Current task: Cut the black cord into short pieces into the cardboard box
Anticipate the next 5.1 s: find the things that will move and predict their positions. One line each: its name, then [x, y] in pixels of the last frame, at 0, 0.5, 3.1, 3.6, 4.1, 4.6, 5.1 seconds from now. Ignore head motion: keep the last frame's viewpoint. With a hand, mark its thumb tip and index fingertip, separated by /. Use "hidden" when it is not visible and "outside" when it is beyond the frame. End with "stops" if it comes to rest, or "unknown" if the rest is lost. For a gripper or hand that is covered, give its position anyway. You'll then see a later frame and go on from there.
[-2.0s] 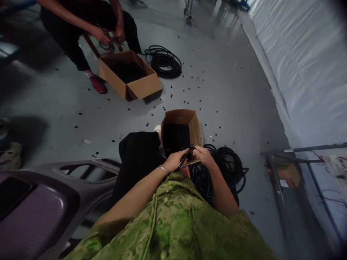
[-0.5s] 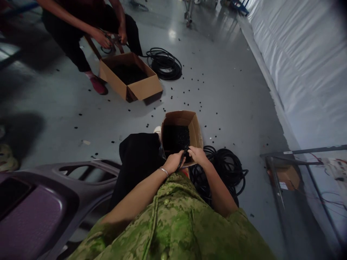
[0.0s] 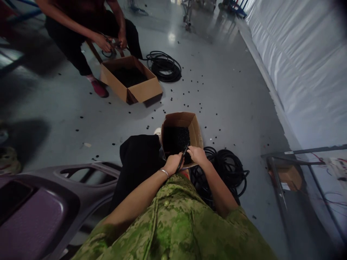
black-handled scissors: [183, 156] hidden [176, 155] [176, 154] [176, 152] [177, 153] [183, 155]
black cord: [188, 149] [186, 150] [184, 170] [184, 170] [184, 170] [191, 156] [191, 151]

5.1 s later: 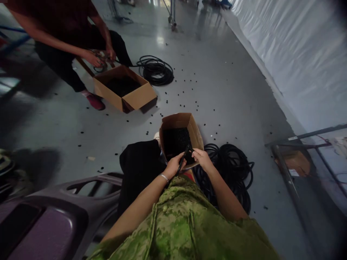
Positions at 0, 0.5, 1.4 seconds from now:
right hand: [193, 152]/[190, 154] [193, 154]/[190, 153] [191, 156]/[193, 161]

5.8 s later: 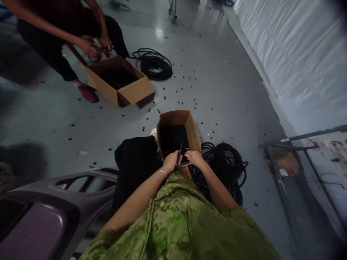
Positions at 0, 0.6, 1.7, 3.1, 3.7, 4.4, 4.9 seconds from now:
black cord: [185, 154] [186, 154] [190, 151] stops
left hand: [182, 156]/[181, 156] [182, 156]/[181, 153] [184, 164]/[187, 154] [184, 161]/[183, 159] stops
right hand: [185, 154]/[185, 157] [185, 156]/[183, 153] [191, 153]/[187, 152] [191, 151]/[188, 151] [191, 149]/[187, 149] [191, 150]/[188, 153] [190, 150]/[188, 153]

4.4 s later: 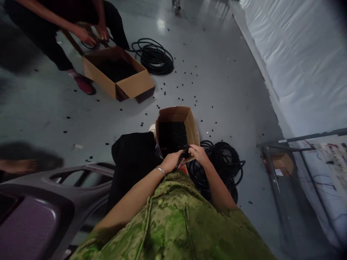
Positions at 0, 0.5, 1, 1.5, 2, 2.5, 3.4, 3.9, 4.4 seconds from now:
black-handled scissors: [183, 155] [182, 156] [180, 154] [181, 154] [179, 151] [181, 153] [184, 152] [179, 147] [179, 149]
black cord: [189, 147] [189, 147] [185, 147] [185, 148] [182, 153] [185, 152] [191, 145] [185, 153] [195, 147]
left hand: [183, 159]/[185, 153] [182, 158]/[181, 156] [181, 156]/[180, 153] [181, 157]/[181, 155] [180, 155]/[179, 154] [181, 156]/[180, 153] [188, 155]/[188, 151] [184, 148]/[183, 148] [184, 149]/[186, 145]
right hand: [189, 148]/[187, 150] [189, 148]/[187, 151] [185, 147]/[182, 148] [185, 149]/[186, 154] [182, 154]/[183, 158] [183, 154]/[184, 154] [186, 145]/[189, 149] [182, 150]/[180, 148] [193, 146]/[191, 147]

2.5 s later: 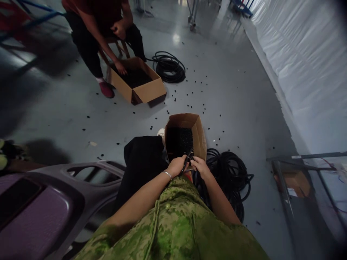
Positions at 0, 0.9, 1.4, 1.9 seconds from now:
black cord: [191, 159] [198, 153] [192, 160] [202, 155]
left hand: [187, 163]/[186, 159] [195, 162]/[195, 158] [191, 155]/[190, 154] [191, 156]/[193, 152]
right hand: [190, 160]/[190, 161] [193, 152]/[195, 157] [189, 157]/[187, 155] [201, 154]/[198, 155]

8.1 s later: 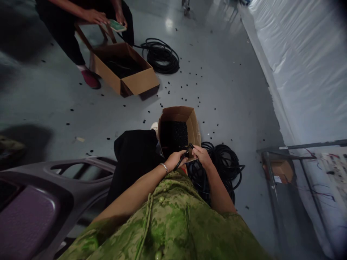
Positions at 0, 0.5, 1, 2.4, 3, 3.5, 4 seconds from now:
right hand: [192, 149]/[192, 153] [193, 149]/[194, 154] [193, 149]/[195, 155] [193, 150]/[195, 156] [191, 148]/[192, 152] [188, 145]/[186, 145] [187, 144]/[188, 148]

